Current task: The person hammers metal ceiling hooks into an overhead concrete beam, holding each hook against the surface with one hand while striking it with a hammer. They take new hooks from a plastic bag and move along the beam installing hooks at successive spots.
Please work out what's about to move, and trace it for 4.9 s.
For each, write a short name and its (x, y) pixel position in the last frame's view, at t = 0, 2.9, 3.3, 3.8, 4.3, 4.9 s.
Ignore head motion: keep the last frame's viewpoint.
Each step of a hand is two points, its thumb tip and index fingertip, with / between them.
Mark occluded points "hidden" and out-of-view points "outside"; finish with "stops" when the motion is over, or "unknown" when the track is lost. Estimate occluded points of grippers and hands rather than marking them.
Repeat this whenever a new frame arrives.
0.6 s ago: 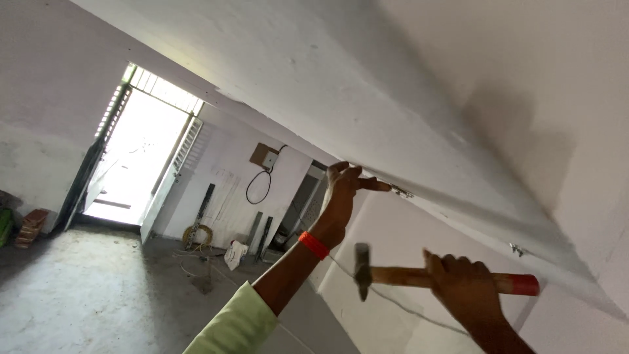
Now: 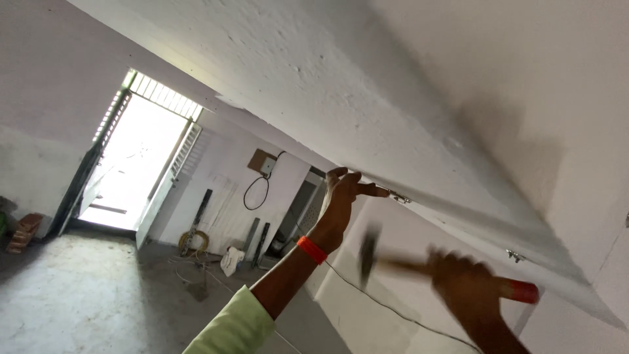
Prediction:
hammer with red-tipped wooden handle: (425, 270) (319, 274) (321, 231) (324, 239) (327, 237) (290, 267)
left hand: (355, 170)/(352, 167) (471, 170)/(507, 75) (479, 183)/(534, 98) (500, 186)/(561, 108) (508, 187)/(573, 109) (507, 189)/(583, 113)
right hand: (430, 263)/(442, 270) (307, 301)/(292, 298) (326, 231)/(305, 232) (326, 238)/(306, 241) (333, 232)/(312, 237) (282, 250)/(292, 252)

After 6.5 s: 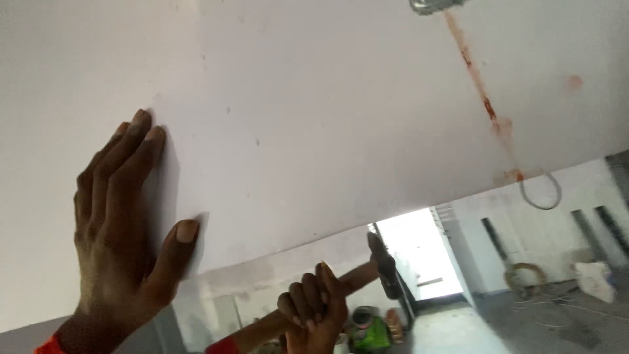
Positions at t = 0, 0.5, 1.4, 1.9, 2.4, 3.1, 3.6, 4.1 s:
hammer with red-tipped wooden handle: (334, 289) (322, 275) (329, 295) (338, 296) (332, 290) (361, 292) (391, 237) (396, 281)
left hand: (193, 211)/(152, 137) (193, 204)/(150, 125) (191, 210)/(146, 133) (188, 208)/(142, 131) (182, 210)/(138, 134) (178, 214)/(132, 136) (180, 219)/(133, 138) (173, 220)/(124, 139)
right hand: (331, 267)/(327, 295) (315, 254)/(317, 285) (332, 269)/(328, 298) (340, 270)/(337, 298) (321, 271)/(324, 298) (333, 282)/(338, 307) (379, 232)/(393, 228) (385, 248)/(405, 257)

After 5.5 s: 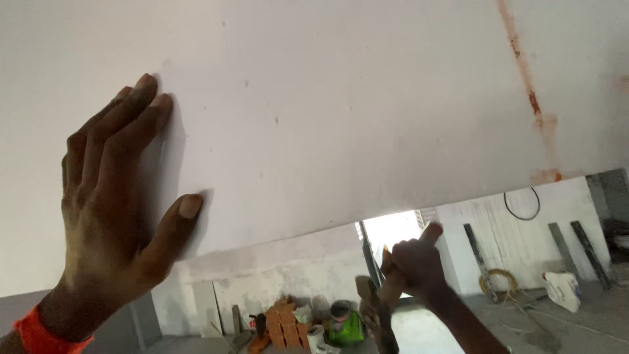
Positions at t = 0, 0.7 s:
hammer with red-tipped wooden handle: (395, 281) (401, 306)
left hand: (194, 189)/(153, 103) (194, 226)/(144, 145)
right hand: (381, 262)/(400, 269) (385, 294)/(390, 319)

